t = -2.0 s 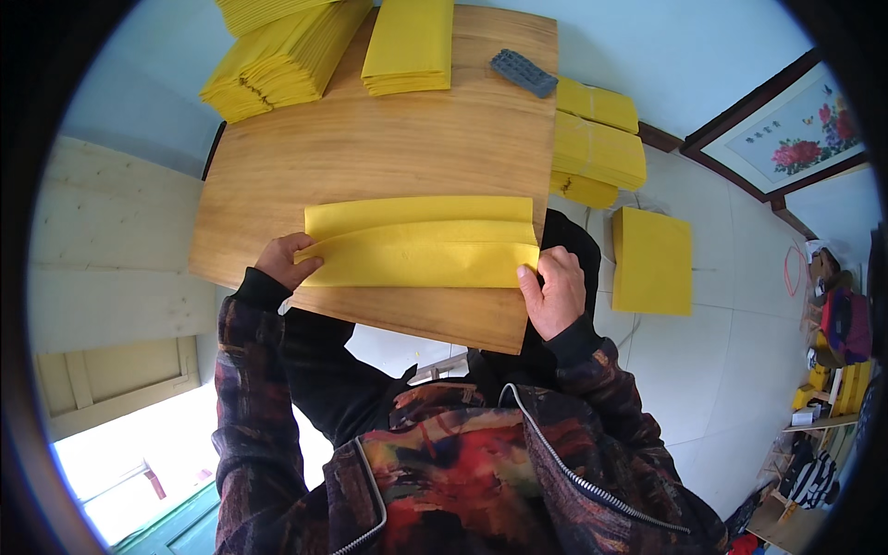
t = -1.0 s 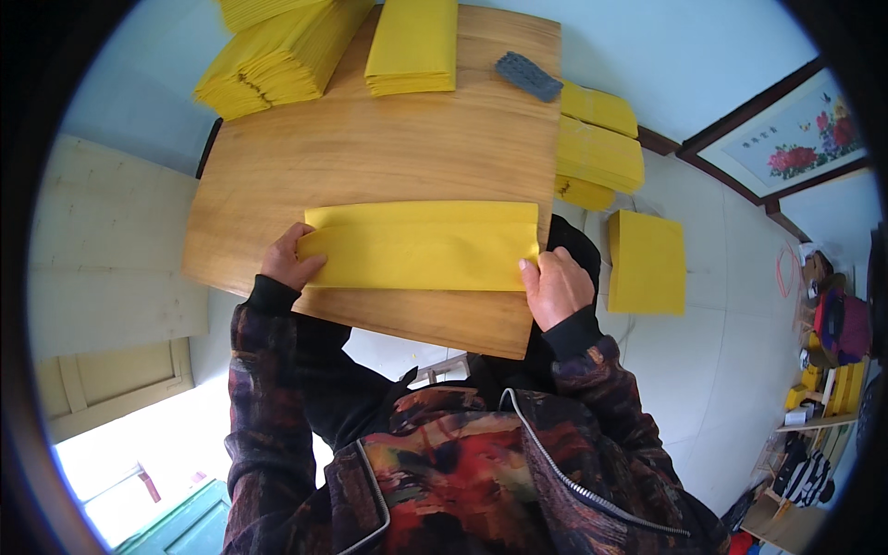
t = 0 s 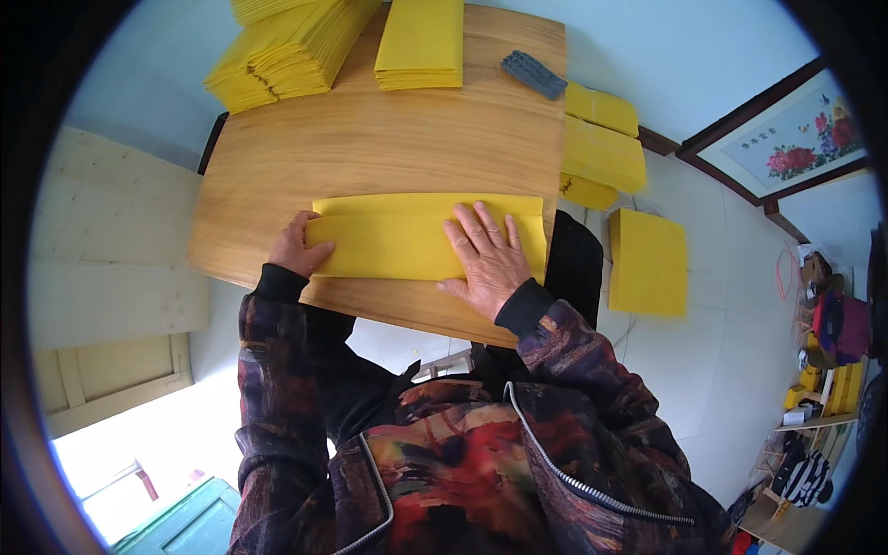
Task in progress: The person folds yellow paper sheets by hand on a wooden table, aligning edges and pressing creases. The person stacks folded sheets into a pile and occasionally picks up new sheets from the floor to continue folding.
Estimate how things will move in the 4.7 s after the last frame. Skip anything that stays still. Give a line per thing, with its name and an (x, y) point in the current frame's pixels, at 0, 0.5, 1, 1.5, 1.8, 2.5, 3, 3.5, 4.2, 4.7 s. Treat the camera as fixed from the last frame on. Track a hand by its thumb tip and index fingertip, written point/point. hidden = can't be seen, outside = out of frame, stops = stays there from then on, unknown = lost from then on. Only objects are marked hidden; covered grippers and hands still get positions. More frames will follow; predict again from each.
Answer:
left hand: (330, 244)/(317, 219) (333, 241)/(321, 219) (462, 247)/(448, 207) (438, 247)/(405, 206) unknown
right hand: (441, 284)/(451, 222) (461, 263)/(467, 210) (466, 258)/(470, 210) (463, 265)/(462, 214) (465, 263)/(462, 215) (421, 249)/(421, 208) (419, 245)/(424, 200) (419, 245)/(424, 198) (408, 248)/(416, 202) (409, 249)/(419, 201)

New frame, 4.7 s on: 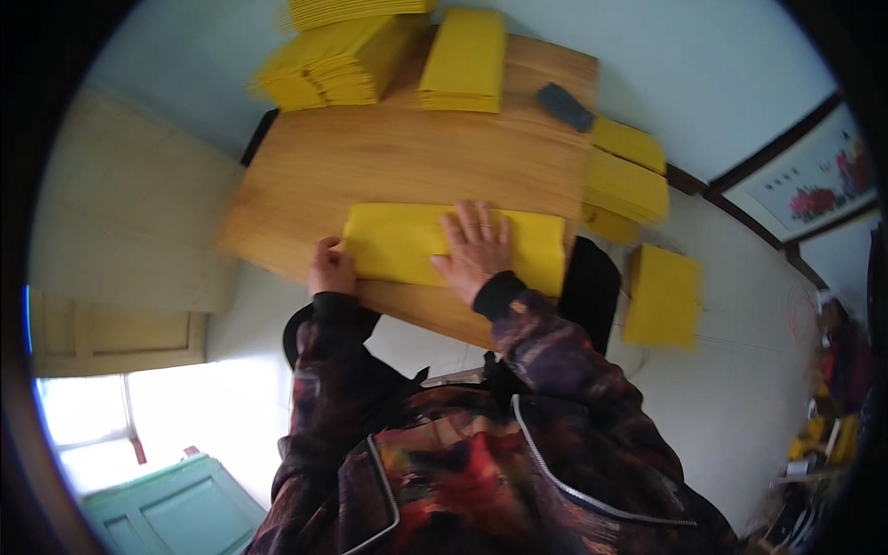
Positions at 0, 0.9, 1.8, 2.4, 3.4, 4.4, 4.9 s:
folded bundle of yellow paper: (454, 247) (452, 246) (452, 246) (452, 246) (402, 293) (427, 185) (415, 195)
left hand: (346, 253)/(338, 242) (419, 247)/(409, 208) (428, 249)/(422, 214) (353, 263)/(329, 241) (408, 309)/(398, 294) (405, 259)/(400, 235) (405, 256)/(407, 236)
right hand: (435, 259)/(449, 215) (437, 258)/(449, 215) (445, 266)/(462, 215) (502, 257)/(517, 211) (425, 294)/(432, 280) (462, 254)/(454, 237) (465, 256)/(461, 234)

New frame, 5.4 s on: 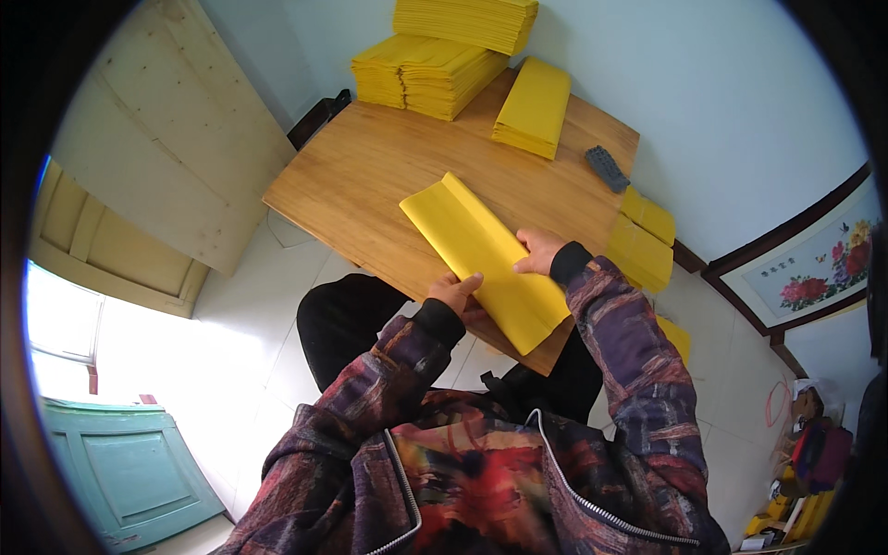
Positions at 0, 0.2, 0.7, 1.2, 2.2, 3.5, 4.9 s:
left hand: (476, 275)/(479, 275) (462, 298)/(462, 293) (438, 234)/(442, 205) (452, 258)/(440, 222) (452, 244)/(443, 206) (441, 237)/(440, 204) (427, 233)/(426, 201)
right hand: (513, 267)/(518, 249) (520, 247)/(531, 229) (478, 326)/(486, 292) (524, 303)/(529, 272) (523, 305)/(566, 264) (525, 297)/(560, 258) (561, 310)/(581, 280)

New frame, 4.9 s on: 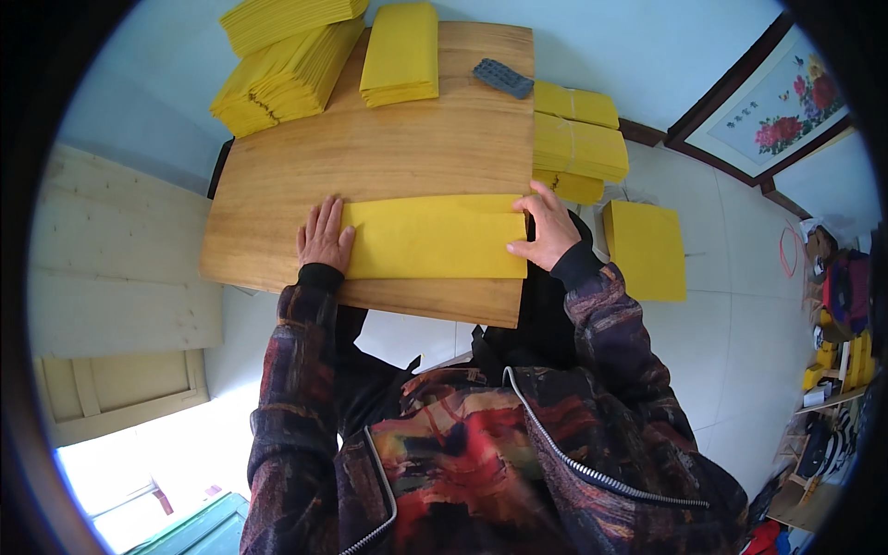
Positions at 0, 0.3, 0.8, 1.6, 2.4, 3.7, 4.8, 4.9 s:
right hand: (513, 247)/(521, 208) (512, 246)/(523, 221) (516, 231)/(530, 236) (518, 231)/(530, 218) (524, 231)/(508, 199) (434, 254)/(419, 219) (462, 248)/(475, 195) (461, 246)/(473, 193)

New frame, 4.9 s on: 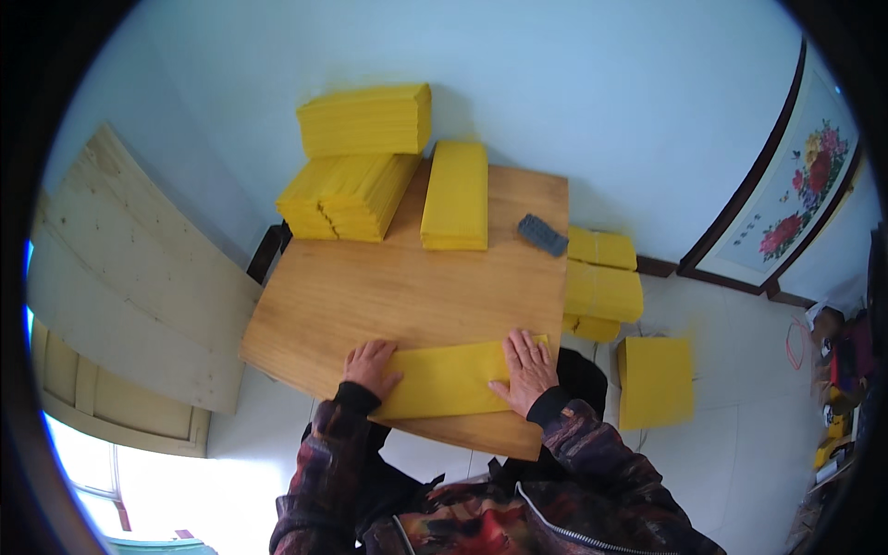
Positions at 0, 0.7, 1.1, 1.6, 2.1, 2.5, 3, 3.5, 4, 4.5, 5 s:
folded bundle of yellow paper: (454, 380) (471, 382) (473, 385) (474, 385) (479, 389) (478, 388) (445, 370) (451, 353) (425, 380) (426, 386) (427, 319)
left hand: (399, 377)/(392, 344) (397, 404)/(388, 398) (403, 412)/(393, 412) (392, 427)/(396, 429) (417, 440)/(423, 438) (435, 464)/(439, 444) (353, 373)/(345, 357) (428, 417)/(428, 405) (409, 430)/(412, 429) (415, 440)/(419, 424) (407, 383)/(410, 358)
right hand: (493, 384)/(508, 338) (519, 383)/(527, 355) (511, 411)/(516, 393) (495, 448)/(499, 437) (491, 449)/(490, 433) (508, 415)/(509, 405) (514, 412)/(517, 391) (517, 367)/(524, 352) (473, 436)/(480, 425) (468, 422)/(465, 397) (472, 361)/(461, 344)

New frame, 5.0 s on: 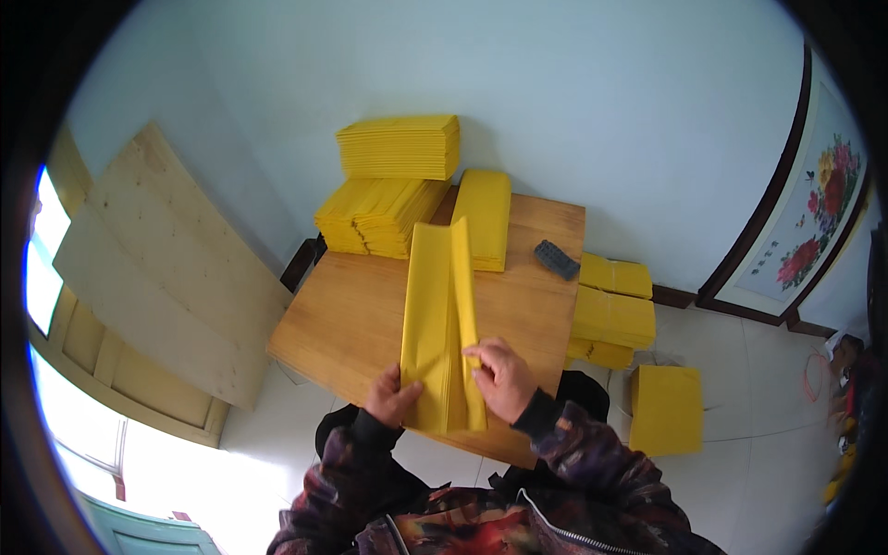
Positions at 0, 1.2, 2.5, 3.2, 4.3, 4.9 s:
folded bundle of yellow paper: (441, 327) (479, 215) stops
left hand: (419, 385)/(424, 363) (456, 236)/(450, 227) (465, 235)/(452, 216) (479, 233)/(471, 216) (481, 237)/(475, 219) (494, 250)/(476, 222)
right hand: (479, 368)/(470, 352) (492, 233)/(496, 225) (485, 229)/(487, 213) (486, 228)/(488, 212) (482, 226)/(487, 212) (467, 210)/(467, 196)

